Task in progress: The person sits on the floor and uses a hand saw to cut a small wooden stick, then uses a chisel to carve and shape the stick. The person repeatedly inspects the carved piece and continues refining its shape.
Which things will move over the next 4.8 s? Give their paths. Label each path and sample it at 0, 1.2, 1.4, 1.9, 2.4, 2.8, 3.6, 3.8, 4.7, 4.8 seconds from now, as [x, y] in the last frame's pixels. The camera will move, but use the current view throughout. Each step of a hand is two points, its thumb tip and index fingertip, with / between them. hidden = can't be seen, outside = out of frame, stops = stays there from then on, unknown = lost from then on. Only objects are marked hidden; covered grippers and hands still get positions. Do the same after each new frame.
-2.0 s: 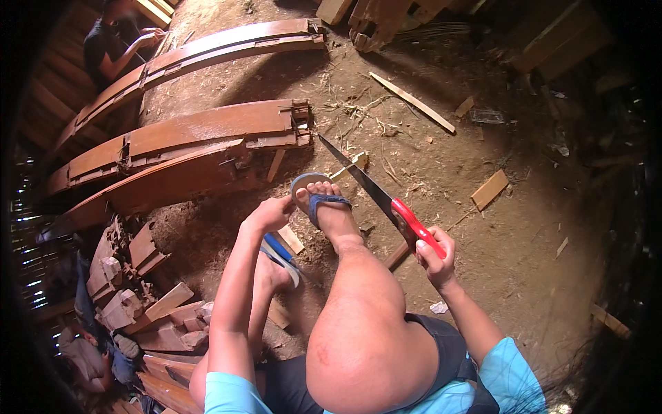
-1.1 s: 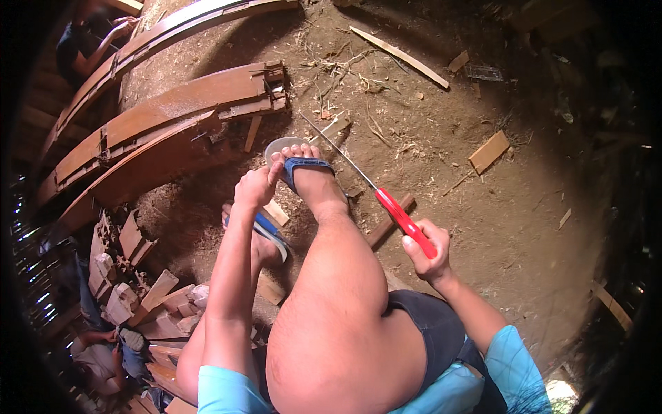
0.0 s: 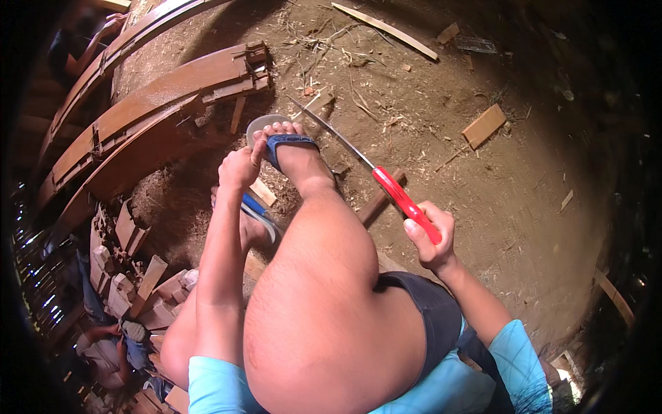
hand saw with red handle: [372, 168] [345, 151] [344, 152] [374, 173] [376, 168] [378, 158] [339, 118] [332, 124] [340, 125] [340, 126]
short flat wooden stick: [303, 110] [302, 112] [303, 111] [306, 112] [303, 111] [303, 109] [316, 113] stops
left hand: [267, 140]/[253, 159] [269, 142]/[254, 160] [269, 143]/[254, 160] [268, 144]/[256, 158] [266, 143]/[256, 161] [269, 144]/[257, 160] [278, 146]/[259, 149] stops
right hand: [407, 224]/[409, 223] [379, 200]/[383, 200] [378, 199]/[382, 200] [405, 225]/[406, 223] [411, 226]/[413, 226] [414, 215]/[415, 215] [369, 171]/[371, 173] [361, 171]/[363, 174] [369, 175]/[373, 179] [368, 173]/[371, 177]

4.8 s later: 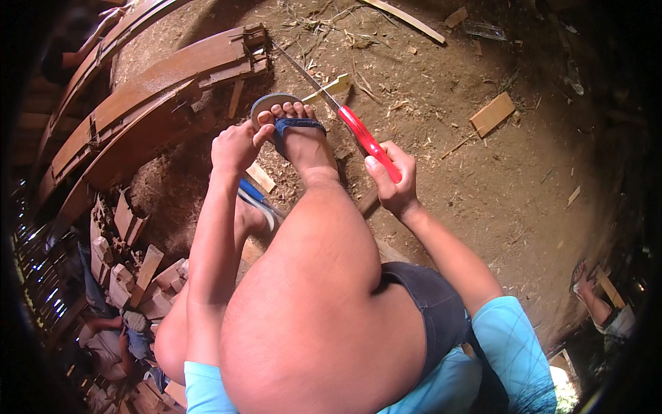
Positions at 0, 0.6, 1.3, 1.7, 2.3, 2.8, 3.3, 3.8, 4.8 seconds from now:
hand saw with red handle: [339, 107] [354, 129] [348, 133] [359, 139] [331, 111] [343, 114] [340, 116] stops
left hand: [273, 126]/[257, 133] [270, 126]/[255, 133] [270, 127]/[254, 134] [268, 127]/[251, 135] [271, 126]/[253, 135] [272, 129]/[253, 140] [272, 129]/[253, 141] [270, 129]/[251, 142] [269, 136]/[249, 146]
right hand: [369, 157]/[372, 161] [385, 181]/[386, 183] [384, 191]/[385, 188] [389, 186]/[388, 185] [363, 158]/[363, 159] [380, 168]/[377, 167] [371, 171]/[370, 169] [386, 177]/[384, 172] [377, 171]/[378, 173]

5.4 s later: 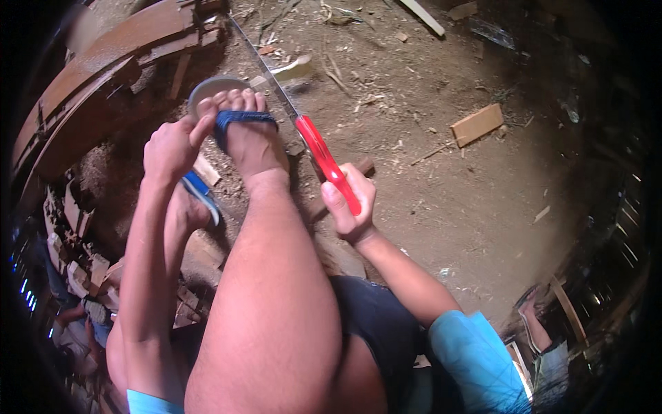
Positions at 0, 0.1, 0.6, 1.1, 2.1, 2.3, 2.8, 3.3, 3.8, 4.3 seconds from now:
hand saw with red handle: [293, 114] [324, 157] [443, 114] [427, 108] [405, 124] stops
short flat wooden stick: [259, 81] [248, 77] [141, 87] [118, 103] [180, 106] [189, 129] [197, 85] [157, 86] [137, 74] [87, 107]
long tapered wooden stick: [422, 14] [422, 14] [422, 14] [422, 14] [422, 14] outside [254, 23] [144, 72] [103, 89] [75, 163]
left hand: [212, 127]/[190, 138] [212, 127]/[190, 138] [133, 113]/[158, 123] [131, 133]/[141, 108] [189, 136]/[191, 125] [197, 137]/[197, 135] [214, 105]/[214, 91] [172, 112]/[187, 91] [160, 117]/[180, 90] [109, 136]/[128, 104]
right hand: [336, 195]/[336, 191] [359, 219]/[359, 211] [426, 219]/[441, 216] [430, 153]/[430, 141] [366, 10]/[381, 0] [423, 24]/[434, 13] [312, 72]/[309, 79] [226, 133]/[234, 124] [213, 149]/[216, 135] [202, 155]/[199, 139]

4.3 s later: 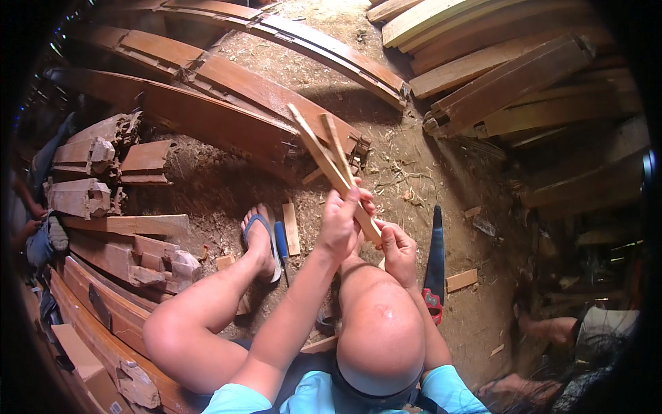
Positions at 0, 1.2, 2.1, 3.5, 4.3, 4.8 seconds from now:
short flat wooden stick: [340, 157] [312, 162] [269, 184] hidden [334, 165] [376, 218]
long tapered wooden stick: [334, 176] [307, 174] [291, 193] [304, 185] [342, 179] [393, 207]
left hand: [354, 187]/[359, 182] [328, 178]/[341, 185] [218, 162]/[253, 140] [253, 160]/[280, 143] [342, 172]/[346, 166] [370, 231]/[369, 226]
right hand: [379, 230]/[374, 223] [366, 251]/[367, 234] [368, 252]/[360, 242] [370, 249]/[359, 242] [370, 247]/[362, 237] [390, 217]/[385, 205]

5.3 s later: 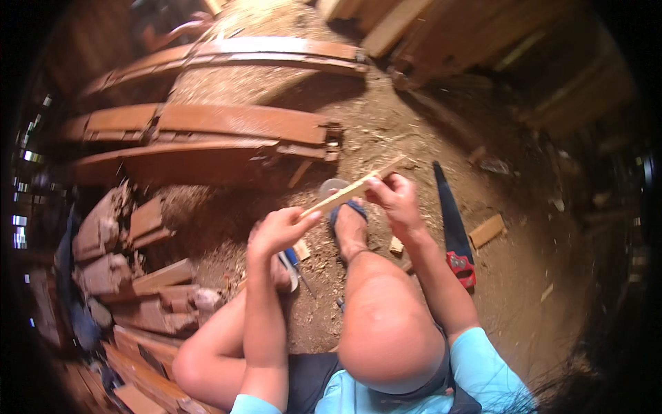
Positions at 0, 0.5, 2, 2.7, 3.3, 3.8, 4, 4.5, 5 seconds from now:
hand saw with red handle: [454, 228] [454, 228] [454, 228] [454, 228] [463, 231] [440, 208] [428, 217] [422, 226] [424, 231]
long tapered wooden stick: [350, 190] [317, 171] [360, 207] [356, 208] stops
left hand: [317, 216]/[307, 221] [290, 188]/[286, 200] [308, 223]/[305, 224] [310, 231]/[300, 227] [305, 228]/[301, 222] [310, 230]/[300, 226] stops
right hand: [370, 179]/[367, 181] [343, 153]/[342, 156] [361, 206]/[360, 213] [433, 251]/[436, 245] [457, 297]/[460, 288] [424, 282]/[424, 274] [411, 276]/[412, 276] [410, 284]/[413, 288] [417, 291]/[421, 294]

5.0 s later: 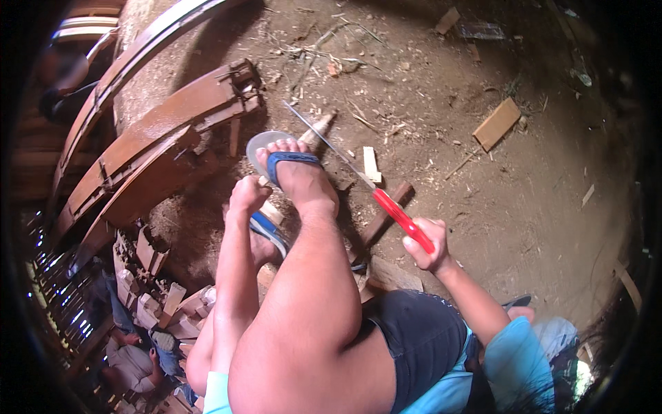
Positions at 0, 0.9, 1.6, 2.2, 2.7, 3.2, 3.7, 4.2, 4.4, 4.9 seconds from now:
hand saw with red handle: [366, 182] [379, 193] [352, 168] [336, 151] [367, 173] [338, 142] [376, 186] [345, 154] [362, 172] [340, 156]
right hand: [408, 240]/[416, 240] [421, 252]/[426, 249] [395, 220]/[402, 219] [382, 207]/[387, 205] [398, 220]/[398, 215] [382, 199]/[388, 198] [412, 234]/[412, 222] [387, 211]/[390, 205] [398, 222]/[400, 215] [386, 215]/[386, 208]

